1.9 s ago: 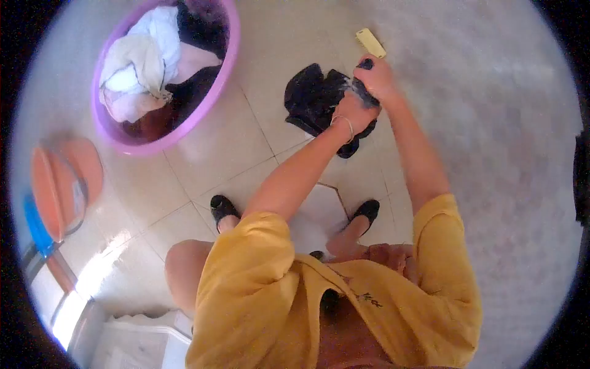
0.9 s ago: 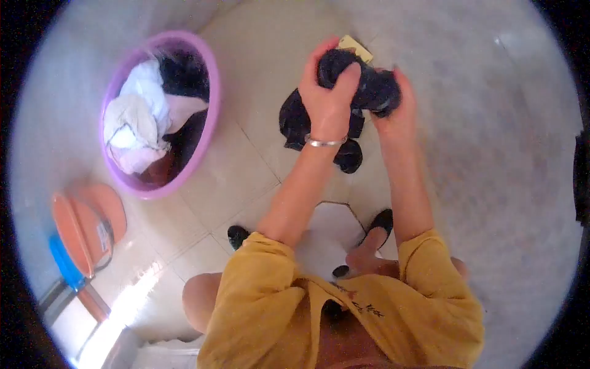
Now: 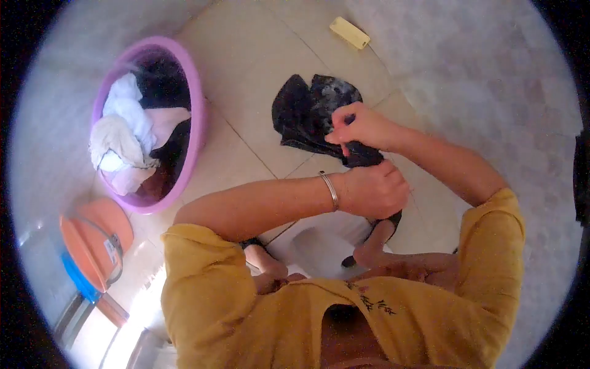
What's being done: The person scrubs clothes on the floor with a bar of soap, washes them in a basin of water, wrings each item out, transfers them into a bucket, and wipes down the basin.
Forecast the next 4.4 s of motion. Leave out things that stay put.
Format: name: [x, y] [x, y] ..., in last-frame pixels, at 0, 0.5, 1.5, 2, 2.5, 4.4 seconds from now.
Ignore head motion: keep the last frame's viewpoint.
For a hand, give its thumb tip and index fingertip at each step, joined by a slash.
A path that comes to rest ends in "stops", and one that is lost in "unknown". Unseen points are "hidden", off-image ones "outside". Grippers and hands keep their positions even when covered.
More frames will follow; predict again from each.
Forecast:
small black garment: [365, 155] [307, 78] outside outside outside hidden
black T-shirt: [310, 113] [310, 113] [340, 117] [370, 74] [336, 67] [348, 30]
left hand: [385, 203]/[387, 195] [311, 62]/[297, 57] [240, 81]/[235, 82] outside [371, 144]/[377, 113] unknown
right hand: [328, 138]/[345, 138] [321, 72]/[311, 82] [421, 72]/[418, 62] [494, 103]/[494, 90] [369, 135]/[370, 122] unknown

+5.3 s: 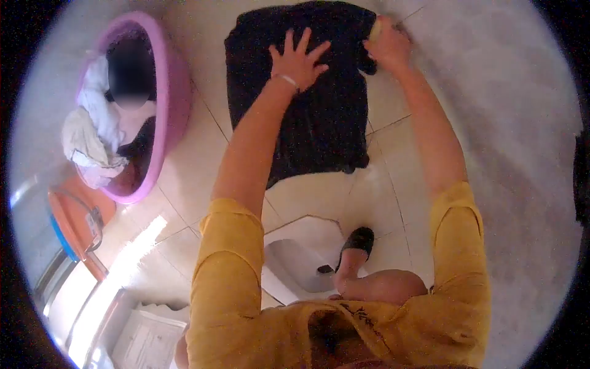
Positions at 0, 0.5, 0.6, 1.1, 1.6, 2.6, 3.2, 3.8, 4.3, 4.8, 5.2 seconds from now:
black T-shirt: [309, 101] [303, 90] [303, 92] [301, 101] [316, 78] [306, 95] [298, 130] [298, 109] [300, 125] [297, 129] [298, 136]
yellow scrubbing brush: [376, 31] [350, 154] [335, 148] [304, 51] [259, 111] [319, 155] [240, 65] [281, 173] [332, 89] [325, 97] [335, 89]
left hand: [324, 65]/[328, 42] [369, 209]/[366, 180] [371, 214]/[369, 184] [374, 222]/[371, 187] [375, 224]/[373, 186] [326, 189]/[317, 191] [336, 205]/[328, 203] [336, 200]/[331, 199] [231, 90]/[214, 94] [222, 95]/[222, 96] [211, 97]/[208, 87]
right hand: [368, 46]/[381, 20] [353, 170]/[333, 153] [329, 158]/[320, 141] [285, 68]/[293, 55] [257, 130]/[246, 117] [313, 175]/[309, 159] [229, 79]/[225, 64] [267, 160]/[263, 142] [324, 88]/[341, 70] [318, 98]/[334, 77] [327, 88]/[346, 64]

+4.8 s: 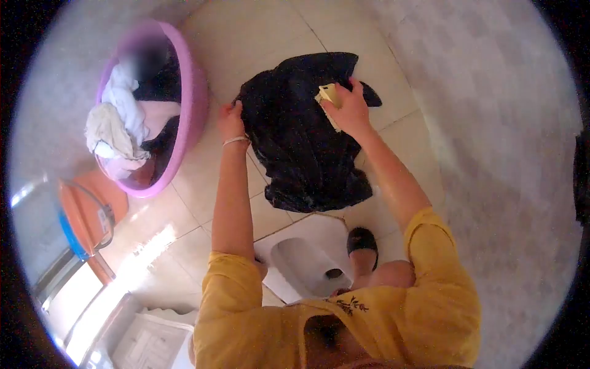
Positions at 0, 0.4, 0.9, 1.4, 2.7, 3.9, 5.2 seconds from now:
black T-shirt: [306, 131] [307, 136] [287, 111] [312, 109] [322, 116] [321, 101] [313, 118]
yellow scrubbing brush: [330, 103] [340, 97] [474, 68] [461, 123] [300, 164] [364, 37] [322, 68]
left hand: [238, 101]/[238, 102] [230, 100]/[226, 92] [109, 102]/[106, 82] [220, 185]/[214, 171] [323, 196]/[321, 193] [263, 70]/[260, 69] [339, 206]/[352, 186]
right hand: [324, 102]/[337, 84] [332, 93]/[347, 72] [499, 55]/[469, 22] [485, 119]/[457, 95] [303, 116]/[314, 100] [352, 30]/[360, 18] [310, 73]/[321, 65]

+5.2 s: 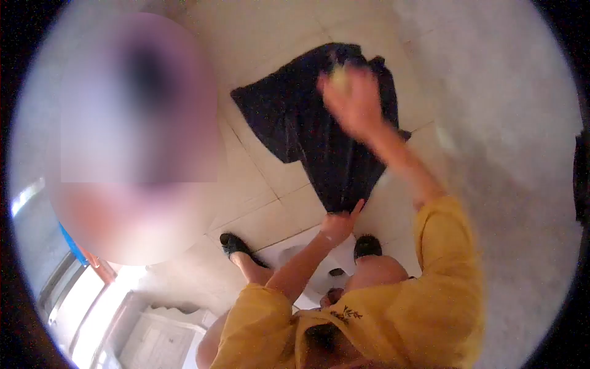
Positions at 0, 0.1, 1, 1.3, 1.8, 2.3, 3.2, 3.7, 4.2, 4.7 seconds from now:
black T-shirt: [323, 125] [329, 112] [341, 119] [345, 125] [340, 134] [344, 153] [343, 142] [352, 130] [354, 133] [352, 121]
yellow scrubbing brush: [340, 80] [325, 200] [382, 93] [441, 142] [351, 183] [312, 103] [370, 83] [411, 88] [362, 35] [410, 77]
left hand: [348, 216]/[361, 197] [350, 218]/[363, 200] [314, 120]/[307, 101] [326, 170]/[327, 162] [358, 214]/[359, 206] [366, 211]/[367, 204] [269, 123]/[261, 114] [293, 161]/[294, 155] [333, 187]/[335, 178] [341, 168]/[345, 138]
right hand: [328, 86]/[339, 77] [319, 171]/[332, 165] [375, 82]/[374, 63] [442, 140]/[444, 114] [355, 182]/[352, 172] [302, 97]/[315, 88] [355, 67]/[359, 59] [400, 77]/[405, 58] [350, 53]/[349, 39] [358, 35]/[359, 13]

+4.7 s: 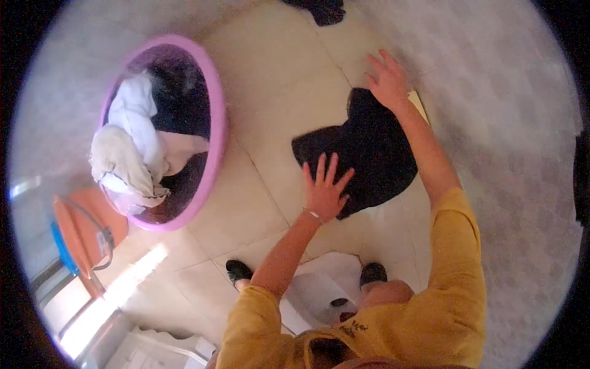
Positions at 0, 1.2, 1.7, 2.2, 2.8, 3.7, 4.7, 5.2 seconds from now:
black T-shirt: [361, 155] [336, 163] [352, 224] [408, 215] [432, 256] [381, 167] [279, 175] [279, 175]
pile of mixed wet clothes: [152, 138] [152, 138] [152, 138] [152, 138] [152, 138] [152, 138] [152, 138] [136, 136]
left hand: [350, 198]/[355, 171] [317, 164]/[304, 150] [316, 210]/[352, 206] [389, 198]/[385, 195] [446, 290]/[451, 286] [360, 159]/[349, 154] [134, 184]/[114, 174] [189, 157]/[190, 136]
right hand: [369, 75]/[371, 55] [356, 177]/[352, 157] [365, 229]/[351, 210] [435, 218]/[431, 198] [424, 239]/[423, 239] [397, 134]/[390, 145] [211, 105]/[216, 82] [166, 91]/[179, 88]

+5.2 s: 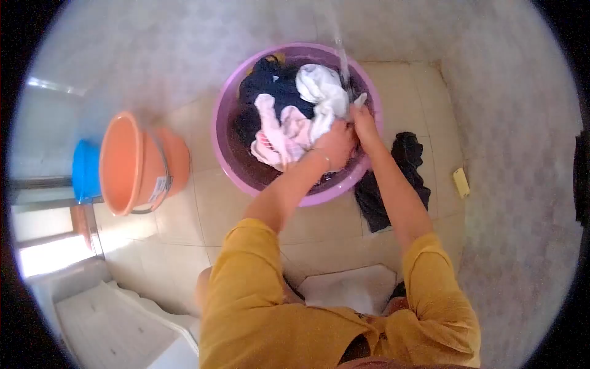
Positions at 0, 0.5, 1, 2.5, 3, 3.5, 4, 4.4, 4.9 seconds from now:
pile of mixed wet clothes: [295, 115] [283, 120] [279, 121] [287, 127] [274, 121] [285, 125] [277, 120] [268, 125] [272, 113]
left hand: [342, 158]/[344, 142] [340, 157]/[341, 146] [311, 127]/[311, 98] [291, 95]/[281, 76] [302, 165]/[297, 143] [304, 173]/[305, 159] [286, 140]/[283, 120] [260, 89]/[250, 73] [274, 130]/[266, 113]
right hand: [351, 102]/[349, 102] [334, 108]/[341, 100] [348, 125]/[351, 121] [325, 97]/[332, 91] [267, 100]/[286, 69] [283, 124]/[288, 109] [295, 91]/[294, 85] [257, 157]/[255, 147] [273, 133]/[291, 99]

